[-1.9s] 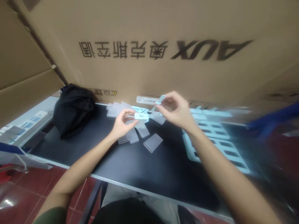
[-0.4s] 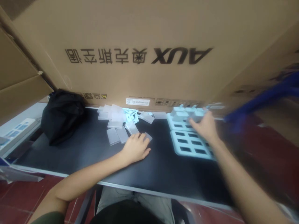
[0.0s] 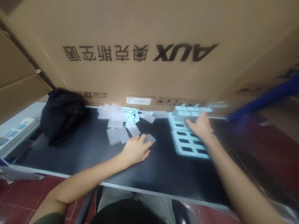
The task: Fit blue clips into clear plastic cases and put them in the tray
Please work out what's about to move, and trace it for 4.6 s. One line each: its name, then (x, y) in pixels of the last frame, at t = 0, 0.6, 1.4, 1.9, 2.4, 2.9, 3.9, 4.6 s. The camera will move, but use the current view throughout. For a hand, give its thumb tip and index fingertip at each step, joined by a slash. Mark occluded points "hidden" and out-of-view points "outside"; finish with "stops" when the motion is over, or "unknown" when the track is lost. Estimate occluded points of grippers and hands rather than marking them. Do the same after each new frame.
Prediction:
clear plastic case: (149, 140) (152, 143) (145, 150) (140, 144) (140, 136) (141, 139) (141, 148) (141, 136)
blue slotted cap: hidden hidden hidden (131, 113) (146, 130) (143, 139) (143, 148) (145, 133)
blue long-stemmed clip: hidden hidden hidden hidden hidden hidden (137, 116) (162, 119)
left hand: (149, 151)/(149, 144) (150, 150)/(153, 136) (150, 161)/(151, 142) (148, 154)/(147, 137) (145, 142)/(143, 126) (149, 151)/(144, 127) (150, 158)/(151, 140) (143, 140)/(144, 126)
right hand: (185, 119)/(199, 109) (172, 125)/(170, 121) (135, 116)/(132, 117) (134, 114)/(133, 113) (149, 127)/(146, 131) (142, 138)/(148, 143) (142, 120)/(140, 120) (168, 114)/(166, 117)

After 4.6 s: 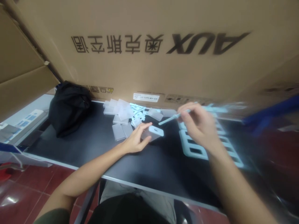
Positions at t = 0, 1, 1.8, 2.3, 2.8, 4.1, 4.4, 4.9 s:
clear plastic case: (150, 134) (157, 139) (226, 120) (222, 118) stops
blue slotted cap: (156, 131) (162, 134) (232, 116) (224, 114) stops
blue long-stemmed clip: (174, 117) (163, 130) hidden hidden hidden hidden hidden hidden
clear plastic case: (156, 114) (156, 114) (156, 114) (156, 114) (156, 114) (168, 120) (164, 124) (163, 127)
blue slotted cap: hidden hidden hidden hidden hidden (149, 110) (156, 117) (157, 119)
left hand: (150, 137)/(152, 123) (153, 143)/(153, 128) (155, 150)/(157, 150) (155, 150)/(157, 150) (151, 142)/(153, 140) (148, 115)/(151, 112) (155, 119)/(156, 118) (155, 123)/(159, 117)
right hand: (181, 111)/(178, 115) (152, 137)/(160, 124) (215, 118)/(238, 110) (209, 118)/(225, 111) unknown

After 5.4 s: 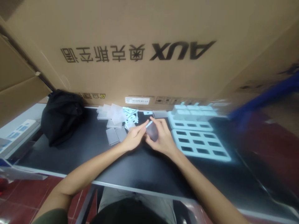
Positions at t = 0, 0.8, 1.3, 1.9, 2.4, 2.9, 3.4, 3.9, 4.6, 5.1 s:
clear plastic case: (152, 131) (147, 149) (146, 150) (144, 141) (145, 142) (144, 141) (175, 128) (204, 124) (204, 124) (206, 124)
blue slotted cap: (149, 124) (149, 144) (151, 146) (151, 137) (152, 138) (150, 137) (183, 124) (211, 119) stops
blue long-stemmed clip: hidden (136, 114) (139, 117) (159, 122) (163, 132) (157, 136) (190, 120) hidden hidden hidden
left hand: (146, 128)/(148, 120) (147, 152)/(153, 145) (148, 154)/(153, 145) (145, 145)/(146, 135) (146, 146)/(146, 136) (146, 147)/(146, 137) (148, 148)/(148, 138) (149, 150)/(152, 147) stops
right hand: (147, 134)/(149, 117) (140, 116)/(137, 116) (140, 118)/(140, 112) (159, 123)/(156, 123) (161, 135)/(158, 134) (155, 142)/(150, 136) (185, 127)/(180, 123) (216, 122)/(212, 117) (215, 123)/(214, 120) unknown

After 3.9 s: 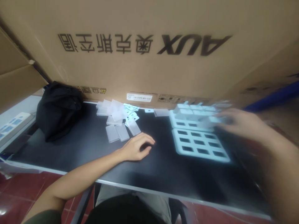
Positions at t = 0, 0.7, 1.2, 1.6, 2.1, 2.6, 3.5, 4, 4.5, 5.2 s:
clear plastic case: (133, 128) (133, 128) (133, 128) (133, 128) (133, 128) (135, 129) (141, 137) (141, 139) (140, 145) (143, 149)
blue slotted cap: (149, 111) (149, 111) (149, 111) (149, 111) (149, 111) (146, 111) (154, 128) (146, 133) (143, 140) (148, 146)
left hand: (150, 149)/(154, 146) (150, 148)/(154, 148) (149, 148)/(152, 147) (149, 149)/(151, 149) (140, 135)/(137, 124) (137, 135)/(133, 120) (145, 143)/(146, 129) (142, 144)/(138, 127) (140, 146)/(144, 139) (149, 158)/(148, 149)

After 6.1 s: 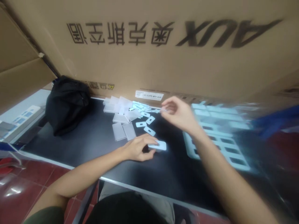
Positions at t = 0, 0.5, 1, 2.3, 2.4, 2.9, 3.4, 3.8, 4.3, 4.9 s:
clear plastic case: (152, 148) (151, 144) (151, 145) (218, 124) (218, 125) (217, 126) (218, 124) (221, 126) stops
blue slotted cap: (157, 145) (158, 142) (159, 143) (225, 120) stops
blue long-stemmed clip: (157, 110) (178, 138) (177, 144) hidden hidden hidden hidden hidden hidden hidden
clear plastic case: (173, 113) (173, 113) (173, 113) (173, 113) (173, 113) (173, 113) (173, 113) (170, 113) (166, 117) (174, 144)
blue slotted cap: (149, 131) (149, 131) (149, 131) (149, 131) (149, 131) (149, 131) (151, 132) (154, 136) (153, 141) (155, 138)
left hand: (154, 152)/(157, 144) (153, 150)/(153, 136) (154, 149)/(158, 139) (157, 151)/(161, 149) (156, 151)/(161, 149) (156, 151)/(160, 150) (152, 143)/(153, 140) (150, 144)/(150, 141) (149, 143)/(149, 142) (151, 140)/(153, 133)
right hand: (160, 112)/(162, 106) (180, 139)/(181, 133) (176, 145)/(177, 147) (223, 124)/(219, 120) (224, 124)/(220, 120) (225, 126)/(219, 122) (222, 119)/(220, 118) (171, 117)/(167, 110) (165, 123)/(165, 113) (171, 146)/(168, 137)

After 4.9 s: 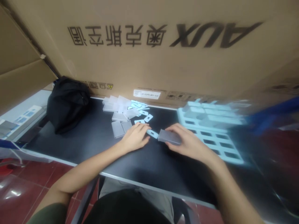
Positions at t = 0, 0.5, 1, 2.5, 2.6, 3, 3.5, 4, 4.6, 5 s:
clear plastic case: (169, 138) (177, 137) (173, 138) (159, 130) (160, 134) (153, 134) (151, 131) (154, 135) (197, 119) (194, 120)
blue slotted cap: (153, 134) (158, 135) (157, 134) (145, 126) (146, 128) (155, 130) (158, 127) (162, 131) (205, 116) (200, 115)
blue long-stemmed clip: hidden hidden hidden hidden (147, 107) (143, 108) (171, 115) (167, 128) (211, 112) (205, 112)
left hand: (148, 136)/(151, 130) (152, 135)/(157, 130) (158, 131)/(155, 128) (156, 133)/(152, 124) (157, 136)/(154, 126) (159, 139)/(155, 131) (157, 135)/(155, 130) (160, 141)/(157, 131) (161, 141)/(159, 136) (160, 141)/(159, 138)
right hand: (168, 141)/(165, 133) (171, 137)/(172, 136) (165, 137)/(167, 137) (165, 106)/(158, 110) (151, 107)/(149, 106) (146, 108)/(143, 107) (165, 120)/(170, 111) (163, 135)/(158, 129) (206, 121)/(203, 115) (204, 120)/(197, 116)

